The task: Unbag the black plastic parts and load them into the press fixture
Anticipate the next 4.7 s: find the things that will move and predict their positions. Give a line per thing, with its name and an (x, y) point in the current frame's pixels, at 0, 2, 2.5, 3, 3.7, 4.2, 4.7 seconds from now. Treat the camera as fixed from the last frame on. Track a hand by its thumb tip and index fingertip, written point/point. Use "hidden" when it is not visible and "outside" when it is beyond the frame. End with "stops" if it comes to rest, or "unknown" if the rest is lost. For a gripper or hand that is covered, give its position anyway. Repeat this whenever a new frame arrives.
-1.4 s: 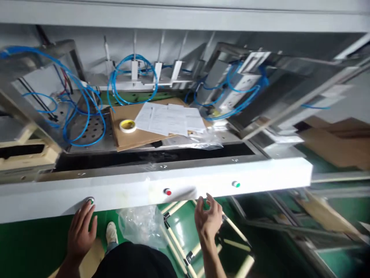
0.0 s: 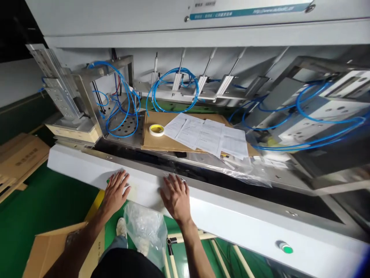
black plastic part: hidden (64, 250) (60, 261) (53, 276) outside outside outside
small clear plastic bag: hidden (64, 250) (60, 259) (53, 272) outside outside outside
left hand: (128, 185)/(130, 173) (66, 270)/(64, 275) unknown

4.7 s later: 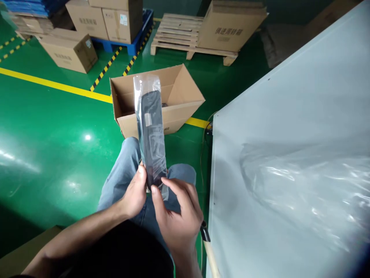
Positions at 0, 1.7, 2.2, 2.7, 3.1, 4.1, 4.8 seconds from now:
black plastic part: (153, 141) (150, 145) (150, 145) (150, 146) (159, 158) (166, 183) (169, 178)
small clear plastic bag: (151, 134) (150, 139) (151, 143) (154, 149) (160, 160) (171, 196) (177, 188)
right hand: (158, 184)/(161, 178) (164, 181)/(162, 180) (174, 178)/(173, 174) (172, 182)/(172, 190) (175, 179)/(182, 166) (216, 158)/(206, 168) (233, 170)/(221, 180)

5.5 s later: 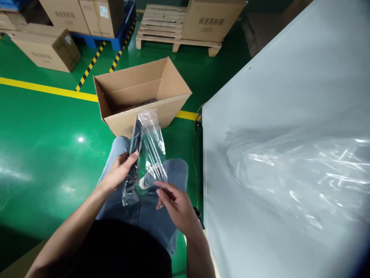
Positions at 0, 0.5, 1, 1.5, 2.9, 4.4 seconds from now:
black plastic part: (134, 154) (148, 184) (144, 191) (143, 194) (164, 191) (169, 204)
small clear plastic bag: (146, 157) (157, 188) (154, 207) (155, 208) (181, 186) (177, 206)
left hand: (140, 151)/(136, 161) (154, 181)/(151, 184) (149, 182)/(154, 196) (149, 184)/(158, 204) (170, 184)/(172, 166) (163, 171)/(165, 169)
right hand: (154, 188)/(150, 183) (181, 160)/(181, 155) (185, 164)/(184, 171) (174, 173)/(181, 173) (170, 187)/(175, 169) (187, 196)/(185, 172)

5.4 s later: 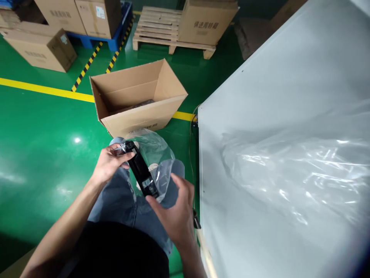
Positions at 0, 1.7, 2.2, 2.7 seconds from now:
black plastic part: (140, 170) hidden hidden (149, 155)
small clear plastic bag: (149, 164) hidden hidden (156, 137)
right hand: (152, 190)/(172, 172) (227, 228)/(222, 218) unknown

